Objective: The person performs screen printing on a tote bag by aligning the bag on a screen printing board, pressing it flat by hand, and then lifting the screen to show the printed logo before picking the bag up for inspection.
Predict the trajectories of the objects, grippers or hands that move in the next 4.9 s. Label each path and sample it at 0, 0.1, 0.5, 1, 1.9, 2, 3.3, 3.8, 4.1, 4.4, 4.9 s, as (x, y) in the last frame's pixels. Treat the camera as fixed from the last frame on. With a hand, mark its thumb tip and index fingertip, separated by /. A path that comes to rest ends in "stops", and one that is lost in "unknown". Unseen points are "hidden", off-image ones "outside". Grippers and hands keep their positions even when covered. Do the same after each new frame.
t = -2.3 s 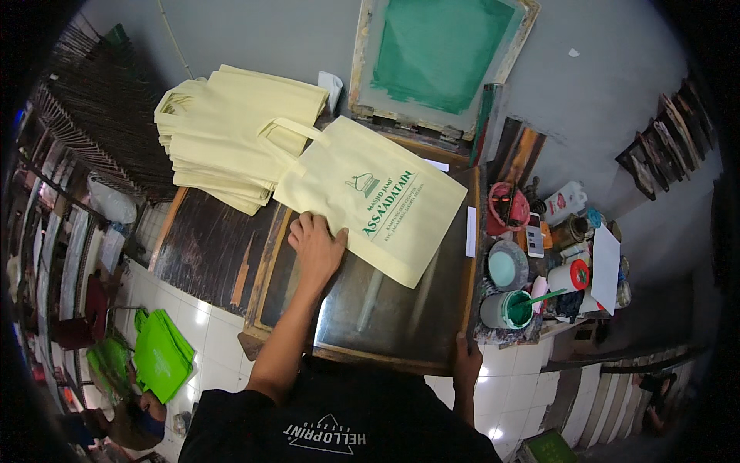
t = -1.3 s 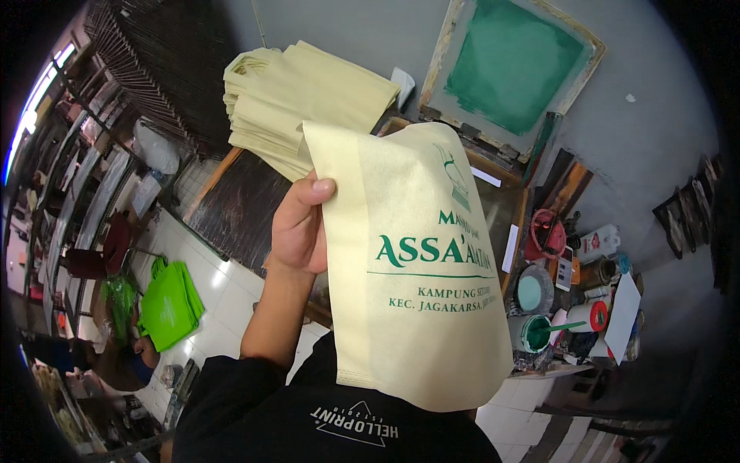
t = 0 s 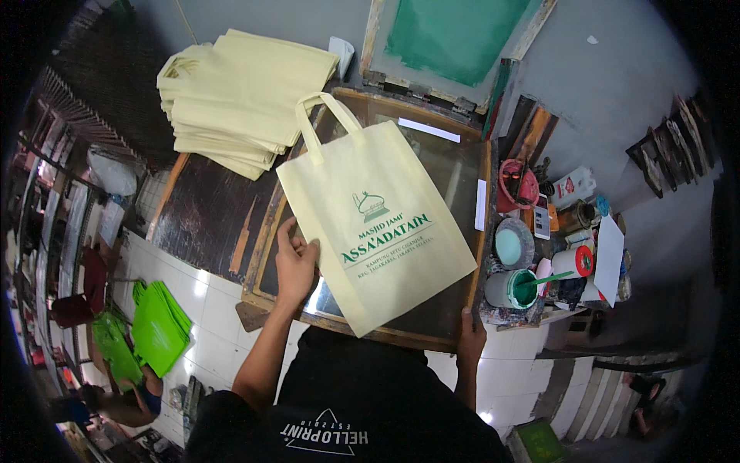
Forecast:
cream tote bag with green printed logo: (373, 225) (374, 223) (373, 223) (376, 226) (382, 269) (381, 269) (388, 204) stops
left hand: (315, 243)/(295, 221) (312, 240)/(292, 218) (317, 241)/(297, 219) (314, 244)/(310, 232) (343, 331)/(325, 305) (338, 328)/(323, 304) (327, 232)/(315, 205) (289, 233)/(273, 208) (292, 231)/(270, 212) (296, 230)/(271, 212) (302, 233)/(271, 212)
right hand: (468, 308)/(464, 310) (468, 309)/(465, 310) (469, 309)/(467, 309) (467, 308)/(464, 308) (451, 311)/(476, 296) (449, 312)/(476, 295) (453, 288)/(464, 272) (453, 289)/(466, 272) (453, 288)/(469, 269) (451, 287)/(468, 269) (456, 292)/(475, 273)

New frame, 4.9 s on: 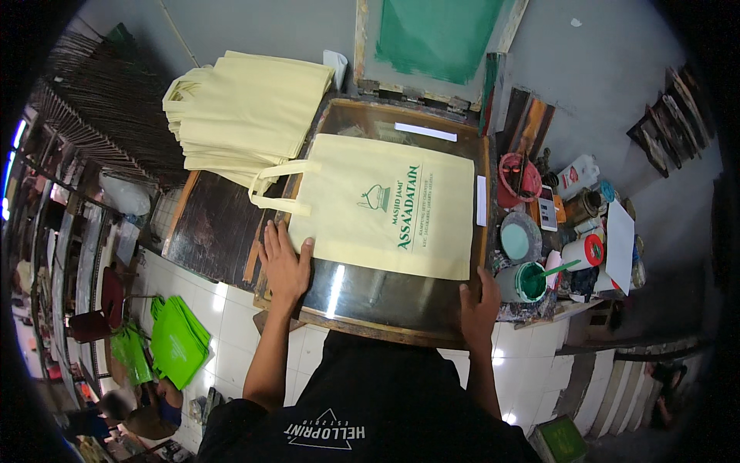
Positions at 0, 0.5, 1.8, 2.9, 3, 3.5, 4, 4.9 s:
right hand: (463, 289)/(481, 269) (464, 293)/(474, 299) (459, 291)/(459, 311) (452, 294)/(448, 309) (453, 295)/(449, 310) (461, 299)/(460, 311) (457, 297)/(451, 314) (455, 301)/(450, 313)

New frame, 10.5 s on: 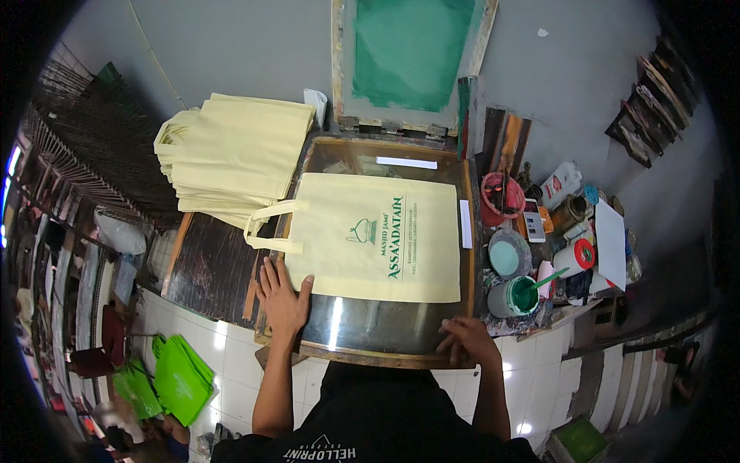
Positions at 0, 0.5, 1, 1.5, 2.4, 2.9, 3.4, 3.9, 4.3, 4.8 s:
cream tote bag with green printed logo: (377, 236) (377, 236) (377, 236) (377, 236) (348, 256) (339, 266) (329, 266) (298, 153) (361, 42) outside
right hand: (444, 321)/(442, 332) (446, 324)/(441, 333) (442, 323)/(438, 335) (442, 323)/(440, 337) (444, 319)/(446, 334) (445, 319)/(446, 332) (446, 318)/(443, 330) (448, 120)/(446, 107) outside unknown

